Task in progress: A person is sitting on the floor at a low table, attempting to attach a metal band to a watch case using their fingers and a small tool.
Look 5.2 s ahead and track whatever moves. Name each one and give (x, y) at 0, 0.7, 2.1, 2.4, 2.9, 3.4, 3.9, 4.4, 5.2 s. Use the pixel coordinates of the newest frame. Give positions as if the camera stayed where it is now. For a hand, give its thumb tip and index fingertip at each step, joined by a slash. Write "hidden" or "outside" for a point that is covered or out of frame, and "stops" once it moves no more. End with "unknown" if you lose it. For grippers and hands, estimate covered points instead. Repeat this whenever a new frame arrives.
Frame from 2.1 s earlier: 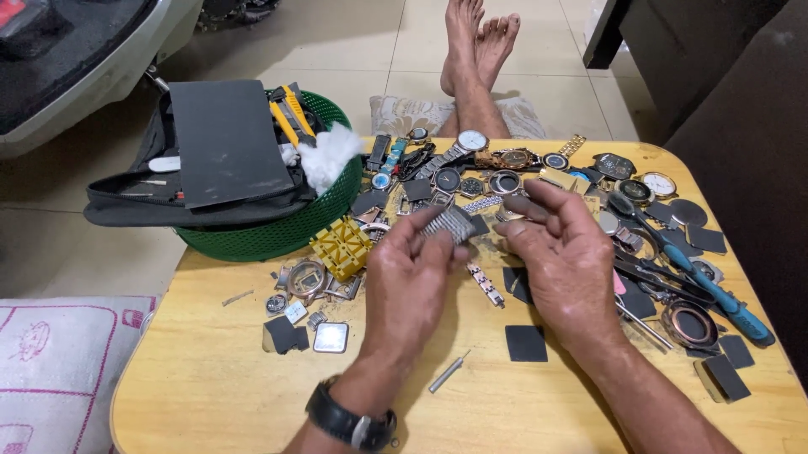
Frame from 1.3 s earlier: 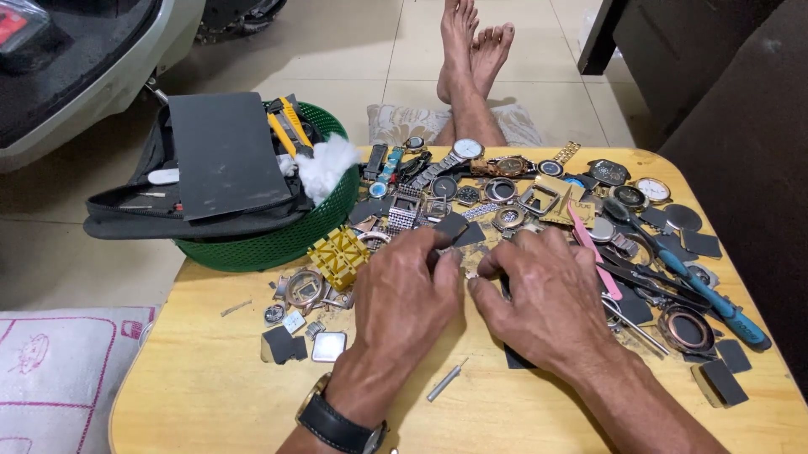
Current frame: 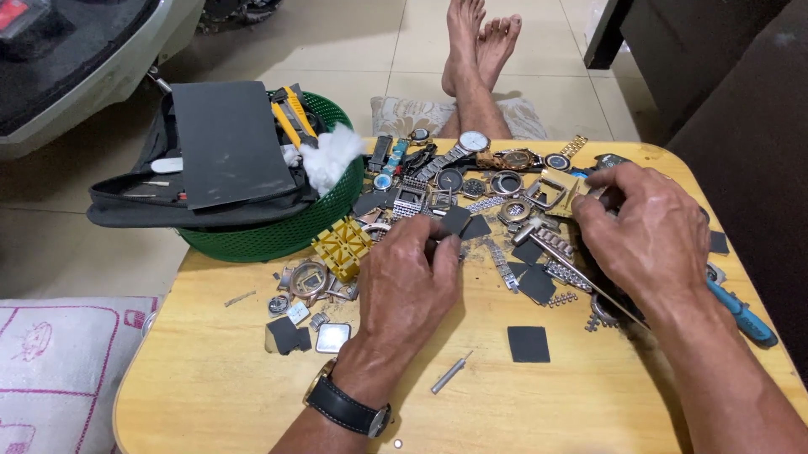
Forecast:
small folded piece of dark sandpaper: (454, 219) (487, 230) (487, 230) (498, 237) stops
small rectangular metal watch case: (441, 202) (441, 202) hidden hidden hidden (491, 243) (490, 250) (485, 249) (491, 245)
left hand: (449, 244)/(444, 247) (477, 232)/(477, 200) (455, 222)/(464, 227) (475, 221)/(478, 202) (442, 203)/(449, 193) (474, 235)/(490, 244) (469, 241)/(490, 248) (469, 238)/(486, 239) (482, 252)/(501, 249)
right hand: (585, 203)/(596, 183) (518, 229)/(511, 214) (515, 230)/(513, 228) (518, 227)/(516, 226) (515, 230)/(515, 228) (510, 225)/(508, 217) (501, 230)/(501, 233) (505, 228)/(508, 232) (500, 235)/(496, 221)

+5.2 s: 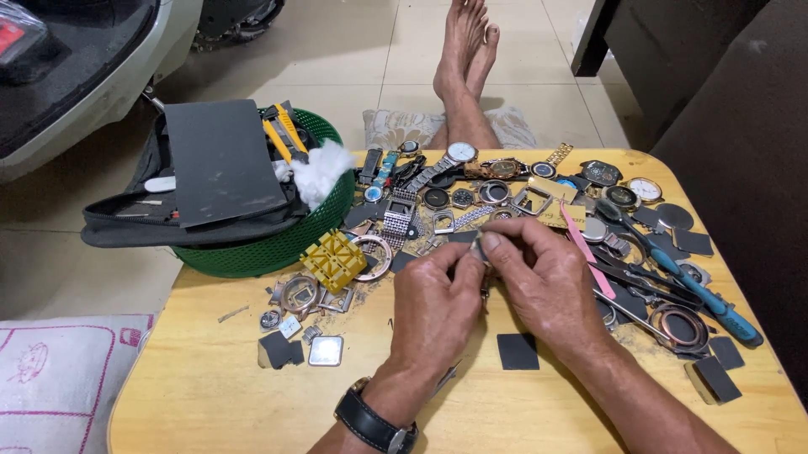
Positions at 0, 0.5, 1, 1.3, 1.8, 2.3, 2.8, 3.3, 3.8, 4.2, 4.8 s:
left hand: (469, 260)/(489, 257) (471, 261)/(488, 251) (461, 259)/(481, 253) (464, 264)/(477, 256) (462, 259)/(469, 230) (473, 265)/(478, 245) (472, 262)/(478, 251) (479, 265)/(481, 254) (482, 269)/(489, 276) (479, 269)/(486, 271) (476, 264)/(484, 264)
right hand: (487, 243)/(483, 229) (503, 242)/(498, 225) (487, 243)/(490, 228) (484, 241)/(488, 223) (495, 238)/(498, 222) (485, 249)/(484, 235) (482, 254)/(492, 214) (501, 240)/(510, 214) (497, 242)/(498, 220) (487, 253)/(494, 226) (483, 249)/(483, 227)

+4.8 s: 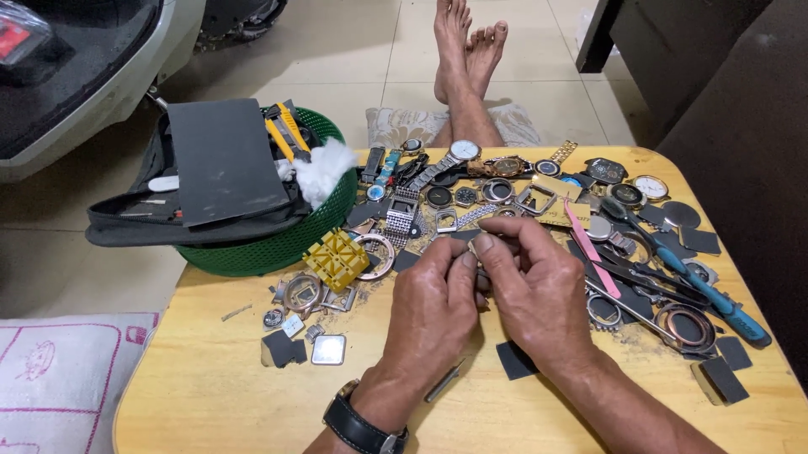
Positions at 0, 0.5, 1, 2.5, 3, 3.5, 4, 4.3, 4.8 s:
left hand: (477, 263)/(485, 263) (474, 265)/(480, 267) (469, 269)/(474, 267) (461, 267)/(471, 260) (463, 267)/(473, 257) (461, 261)/(465, 247) (451, 258)/(450, 237) (450, 259)/(451, 235) (454, 262)/(456, 240)
right hand: (483, 248)/(484, 226) (494, 244)/(501, 215) (483, 245)/(481, 229) (478, 252)/(487, 221) (484, 244)/(486, 231) (478, 250)/(477, 239) (475, 255)/(465, 243) (479, 257)/(473, 232) (478, 253)/(473, 237)

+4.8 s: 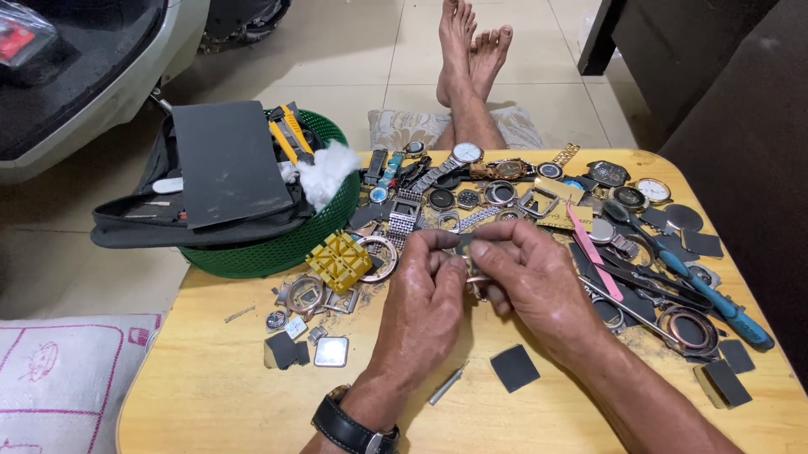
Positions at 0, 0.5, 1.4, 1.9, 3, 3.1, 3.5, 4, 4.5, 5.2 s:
small rectangular metal watch case: (473, 267) (478, 267) (474, 266) (483, 269) (484, 275) (479, 274) (493, 281) (494, 285) (494, 284) (467, 260)
left hand: (457, 263)/(458, 241) (461, 253)/(458, 233) (457, 261)/(457, 235) (466, 265)/(469, 243) (471, 270)/(465, 231) (465, 267)/(455, 226) (477, 279)/(465, 223) (477, 281)/(449, 216) (478, 282)/(448, 218) (464, 270)/(471, 245)
right hand: (480, 254)/(475, 238) (487, 250)/(484, 237) (483, 246)/(487, 230) (490, 239)/(490, 223) (489, 251)/(491, 224) (488, 259)/(484, 229) (483, 256)/(477, 237) (483, 258)/(480, 230) (484, 253)/(485, 235) (477, 260)/(483, 233)

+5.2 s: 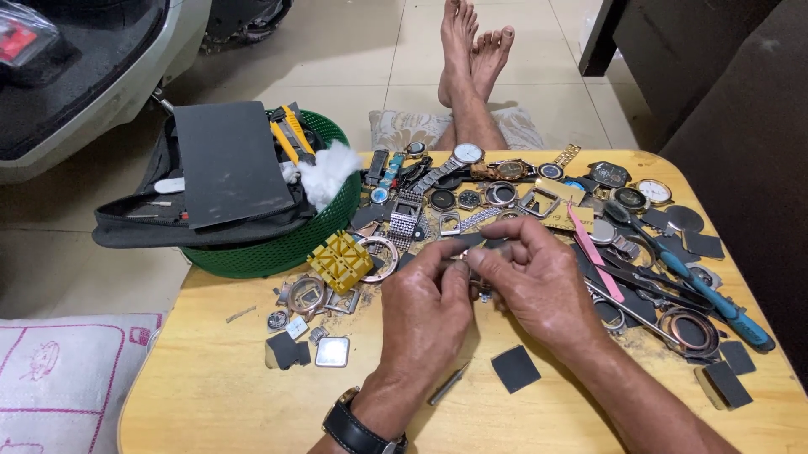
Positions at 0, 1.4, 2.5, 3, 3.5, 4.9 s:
small folded piece of dark sandpaper: (472, 264) (480, 265) (485, 256) stops
left hand: (463, 272)/(471, 247) (465, 275)/(474, 276) (464, 264)/(475, 263) (458, 258)/(467, 256) (473, 264)/(472, 266) (473, 267)/(479, 262)
right hand: (477, 262)/(483, 235) (485, 262)/(487, 231) (486, 244)/(494, 225) (482, 245)/(490, 234) (490, 248)/(495, 228) (484, 256)/(483, 230)

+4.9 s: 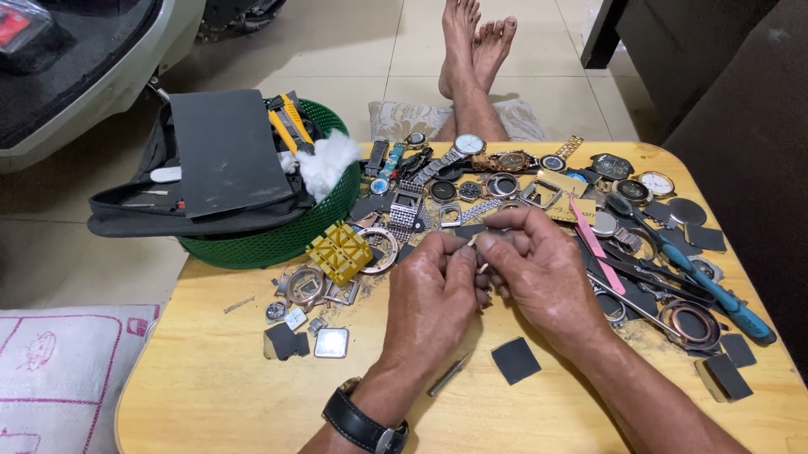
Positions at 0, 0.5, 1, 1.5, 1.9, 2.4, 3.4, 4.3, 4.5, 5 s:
small rectangular metal watch case: (478, 255) (478, 253) (480, 261) (475, 251) (468, 246) (469, 240) (478, 242) (488, 255) (488, 259) (487, 264)
left hand: (475, 260)/(481, 256) (464, 254)/(477, 256) (477, 265)/(484, 261) (473, 257)/(477, 256) (461, 253)/(449, 216) (458, 250)/(465, 235) (462, 250)/(470, 244) (479, 266)/(487, 237) (476, 262)/(488, 231) (476, 263)/(462, 217)
right hand: (486, 249)/(485, 223) (486, 234)/(491, 222) (483, 248)/(487, 223) (479, 238)/(480, 233) (490, 247)/(480, 223) (481, 258)/(488, 227) (481, 265)/(479, 223) (501, 237)/(503, 222) (501, 239)/(507, 220) (493, 247)/(498, 214)

